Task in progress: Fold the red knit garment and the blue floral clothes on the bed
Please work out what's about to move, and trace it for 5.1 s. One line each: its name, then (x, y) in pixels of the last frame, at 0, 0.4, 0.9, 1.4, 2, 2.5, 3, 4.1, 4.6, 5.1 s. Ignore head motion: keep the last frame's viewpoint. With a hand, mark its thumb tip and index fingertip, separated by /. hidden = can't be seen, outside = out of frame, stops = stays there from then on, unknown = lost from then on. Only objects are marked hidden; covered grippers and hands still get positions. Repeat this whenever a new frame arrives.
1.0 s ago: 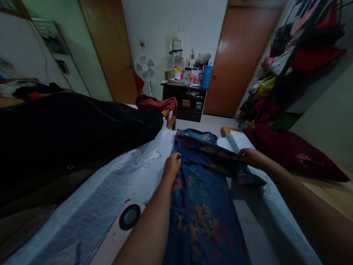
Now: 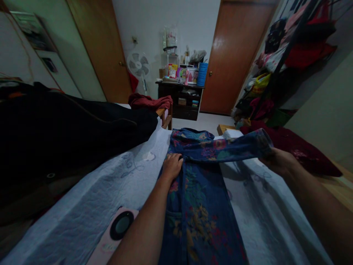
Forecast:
blue floral garment: (197, 185) (198, 184) (193, 183) (193, 181) (190, 177) (189, 177) (192, 175) (190, 174) stops
left hand: (182, 159)/(182, 156) (182, 160)/(183, 155) (183, 159)/(183, 156) (188, 163)/(185, 156) (179, 163)/(177, 153) (178, 153)/(177, 150) (179, 144)/(180, 139) unknown
right hand: (262, 148)/(254, 148) (221, 154)/(220, 150) (203, 155)/(200, 156) (194, 151)/(190, 149) (186, 153)/(186, 148) (186, 153)/(186, 148) (199, 145)/(196, 142) (205, 144)/(204, 138) (186, 152)/(187, 146) (186, 152)/(187, 147)

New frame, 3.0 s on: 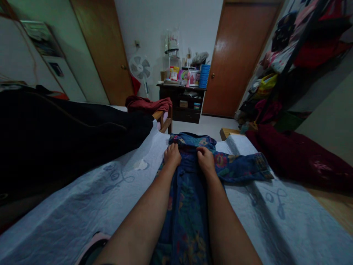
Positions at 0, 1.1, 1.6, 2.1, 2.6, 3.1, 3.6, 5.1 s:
right hand: (199, 152)/(196, 149) (206, 151)/(205, 144) (184, 160)/(185, 153) (184, 160)/(185, 154) (185, 160)/(185, 154) (209, 156)/(210, 149) (214, 154)/(212, 151) (195, 158)/(193, 155)

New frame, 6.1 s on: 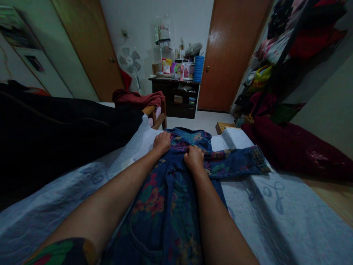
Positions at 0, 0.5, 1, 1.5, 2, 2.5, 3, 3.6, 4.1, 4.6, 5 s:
blue floral garment: (182, 185) (182, 185) (182, 188) (182, 191) (182, 193) (182, 189) stops
left hand: (171, 139)/(170, 136) (179, 146)/(174, 138) (170, 159)/(171, 151) (165, 184)/(169, 168) (158, 177)/(161, 166) (160, 163)/(163, 155) (167, 146)/(166, 140) (166, 141)/(167, 138) (167, 141)/(171, 135) (161, 137)/(163, 131) (173, 150)/(170, 142)
right hand: (188, 154)/(187, 151) (189, 154)/(187, 151) (188, 155)/(187, 151) (188, 155)/(187, 151) (185, 157)/(186, 151) (179, 157)/(179, 152) stops

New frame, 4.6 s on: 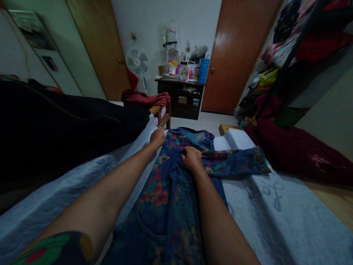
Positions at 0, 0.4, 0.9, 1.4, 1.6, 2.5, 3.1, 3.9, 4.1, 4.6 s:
blue floral garment: (184, 185) (184, 185) (183, 186) (182, 187) (181, 189) (181, 203) (184, 216) (183, 219) stops
left hand: (166, 135)/(168, 130) (177, 148)/(174, 140) (169, 174)/(170, 161) (167, 209)/(170, 188) (166, 208)/(170, 190) (170, 213)/(174, 196) (154, 221)/(159, 216) outside/(177, 254) outside/(177, 254) outside/(174, 254)
right hand: (183, 155)/(182, 151) (183, 156)/(182, 150) (184, 155)/(183, 150) (183, 155)/(183, 150) (181, 157)/(182, 151) (181, 245)/(186, 209) outside/(184, 250) outside/(184, 262) outside outside/(209, 254)

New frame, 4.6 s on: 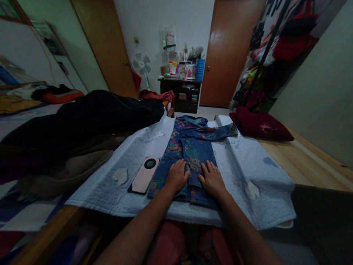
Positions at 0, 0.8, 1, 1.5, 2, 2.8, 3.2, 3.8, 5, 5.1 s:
left hand: (188, 171)/(187, 163) (187, 176)/(187, 163) (186, 175)/(185, 163) (182, 172)/(185, 164) (186, 174)/(186, 164) (187, 177)/(185, 163) (188, 172)/(183, 172) (183, 169)/(182, 172) (182, 166)/(181, 171) (182, 166)/(182, 171)
right hand: (199, 175)/(202, 164) (197, 185)/(196, 174) (194, 188)/(192, 175) (194, 188)/(188, 177) (195, 191)/(188, 182) (208, 187)/(204, 180) (214, 178)/(209, 174) (218, 180)/(210, 174) (185, 188)/(186, 172) (186, 191)/(186, 174)

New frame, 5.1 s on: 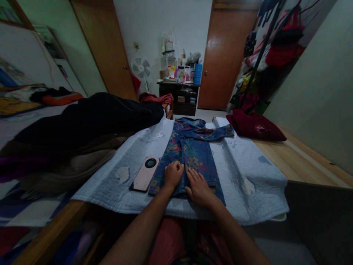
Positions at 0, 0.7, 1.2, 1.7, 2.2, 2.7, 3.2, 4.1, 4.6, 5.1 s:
left hand: (182, 165)/(181, 169) (190, 171)/(190, 164) (188, 171)/(189, 165) (188, 170)/(189, 164) (188, 170)/(189, 163) (187, 182)/(188, 168) unknown
right hand: (186, 188)/(186, 172) (197, 171)/(200, 161) (203, 182)/(207, 170) (211, 177)/(210, 177) (198, 182)/(196, 172) (198, 182)/(196, 172) (203, 183)/(202, 174) (193, 178)/(191, 170) stops

